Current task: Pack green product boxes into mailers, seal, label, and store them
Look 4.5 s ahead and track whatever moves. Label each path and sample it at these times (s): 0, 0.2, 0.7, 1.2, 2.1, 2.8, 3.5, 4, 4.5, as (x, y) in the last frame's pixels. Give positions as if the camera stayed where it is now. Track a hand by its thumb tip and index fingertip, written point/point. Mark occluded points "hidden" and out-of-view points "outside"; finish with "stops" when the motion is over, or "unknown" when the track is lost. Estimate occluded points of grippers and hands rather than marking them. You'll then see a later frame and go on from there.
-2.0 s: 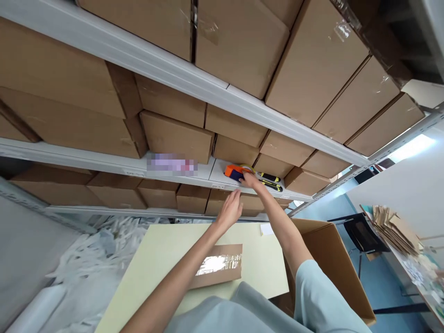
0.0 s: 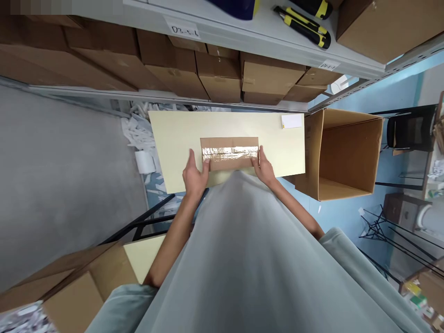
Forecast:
brown cardboard mailer box: (230, 154) (231, 152) (242, 146) (225, 140) (219, 136) stops
orange and blue tape dispenser: (234, 6) (234, 6) (234, 6) (234, 6) (219, 11) (230, 146) (267, 166) (272, 179) (276, 155)
left hand: (210, 161)/(198, 149) (210, 156)/(208, 151) (221, 167)/(223, 165) (205, 155)/(193, 141) (200, 123)/(199, 105) (193, 173)/(193, 159) (256, 174)/(258, 171) (251, 185)/(254, 185) (231, 167)/(229, 168)
right hand: (252, 158)/(257, 147) (249, 155)/(251, 153) (264, 163)/(262, 161) (242, 162)/(247, 157) (202, 34)/(216, 24) (211, 171)/(225, 151) (271, 181)/(270, 164) (278, 186)/(277, 176) (277, 164)/(279, 157)

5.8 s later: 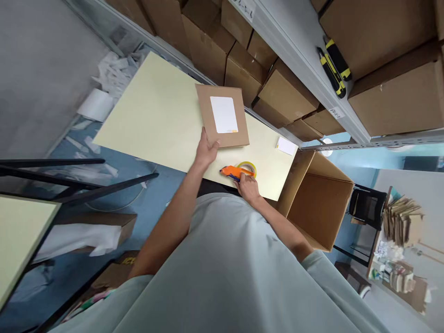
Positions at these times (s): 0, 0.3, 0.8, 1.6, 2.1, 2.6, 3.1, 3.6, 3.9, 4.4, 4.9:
brown cardboard mailer box: (223, 116) (224, 119) (227, 119) (228, 132) (213, 141) (213, 142) (205, 128) (205, 130) (212, 132) (199, 133) (191, 130)
orange and blue tape dispenser: (239, 172) (232, 174) (259, 185) (261, 173) (239, 177) (272, 179) (244, 166) (232, 176) (248, 178) (259, 155) (264, 150)
left hand: (223, 140)/(208, 122) (232, 128)/(212, 110) (236, 130)/(220, 113) (241, 152)/(235, 125) (251, 139)/(236, 119) (247, 147)/(243, 125) (226, 160)/(233, 152) (230, 151)/(219, 126) (226, 158)/(225, 134) (202, 161)/(214, 143) (185, 160)/(206, 146)
right hand: (233, 182)/(240, 176) (224, 183)/(231, 177) (255, 193)/(260, 190) (259, 181)/(261, 179) (243, 185)/(241, 183) (269, 187)/(272, 184) (244, 173)/(244, 167) (237, 183)/(234, 180) (248, 186)/(250, 182) (256, 163)/(260, 157) (256, 152)/(264, 151)

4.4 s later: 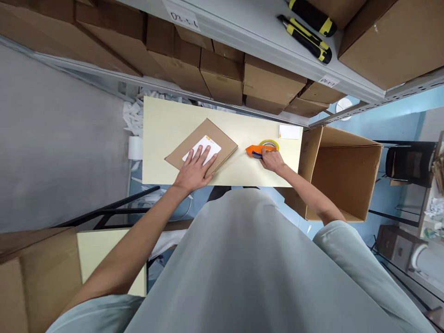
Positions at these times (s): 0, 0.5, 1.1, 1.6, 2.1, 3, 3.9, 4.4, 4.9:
brown cardboard mailer box: (202, 151) (195, 151) (168, 149) (168, 149) (189, 152) (223, 139) (219, 154) (220, 156) (241, 151)
orange and blue tape dispenser: (262, 150) (265, 145) (225, 39) outside outside stops
left hand: (215, 173)/(218, 154) (201, 176)/(213, 159) (210, 96)/(221, 59) (209, 86)/(211, 54) (165, 166)/(166, 169) (226, 154)/(222, 155) (204, 142)/(202, 141) (206, 143)/(204, 142) (229, 141)/(224, 138)
right hand: (261, 158)/(265, 151) (257, 150)/(266, 145) (220, 65)/(231, 54) outside (235, 137)/(234, 135) (249, 155)/(247, 156) (241, 150)/(246, 152) unknown

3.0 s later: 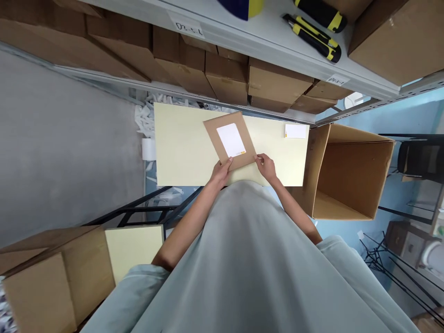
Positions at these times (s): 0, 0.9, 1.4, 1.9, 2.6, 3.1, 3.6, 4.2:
brown cardboard mailer box: (230, 142) (229, 156) (229, 158) (246, 152) (241, 149) stops
white shipping label with yellow mark: (296, 130) (296, 130) (296, 130) (296, 130) (296, 130) (296, 130) (299, 131) (307, 137)
left hand: (233, 156)/(229, 157) (212, 145)/(210, 144) (214, 146)/(212, 145) (236, 143)/(231, 140) (277, 141)/(269, 126) (284, 140)/(277, 127) (293, 141)/(293, 129) (291, 144)/(297, 134)
right hand: (255, 157)/(254, 157) (248, 152)/(252, 153) unknown

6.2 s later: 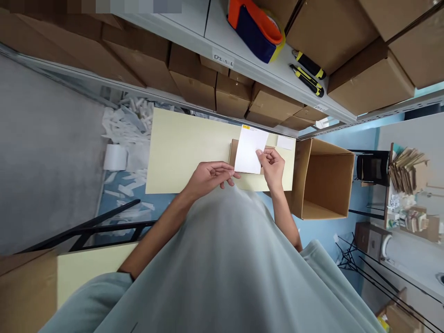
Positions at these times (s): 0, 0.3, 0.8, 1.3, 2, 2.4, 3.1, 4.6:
white shipping label with yellow mark: (250, 150) (250, 149) (255, 150) (259, 154) (242, 171) (228, 169) (220, 177) (257, 160)
left hand: (238, 172)/(233, 173) (238, 172)/(234, 175) (244, 173)/(239, 175) (251, 178)/(244, 177) (250, 180)/(242, 181) (230, 183)/(227, 183) unknown
right hand: (257, 149)/(260, 155) (256, 149)/(258, 155) (262, 150)/(263, 155) (268, 155)/(268, 159) (250, 175)/(248, 176) (235, 177)/(234, 182) (224, 179)/(227, 185) (269, 162)/(269, 165)

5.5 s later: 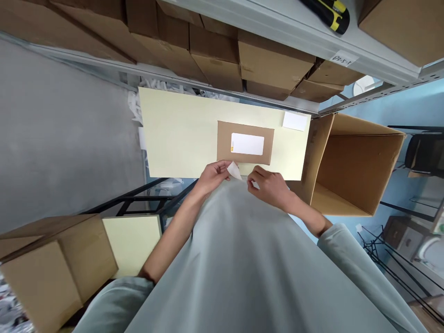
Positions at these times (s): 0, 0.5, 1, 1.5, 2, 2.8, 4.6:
white shipping label with yellow mark: (236, 172) (248, 145) (246, 143) stops
left hand: (238, 171)/(235, 169) (237, 152)/(235, 155) (237, 152)/(236, 153) (237, 150)/(235, 152) (235, 152)/(237, 156) (237, 145)/(237, 128) (222, 162)/(213, 141)
right hand: (250, 180)/(250, 185) (255, 138)/(255, 141) (251, 134)/(254, 137) (253, 133)/(252, 131) (253, 134)/(252, 131) (256, 150)/(262, 137) (259, 163)/(263, 156)

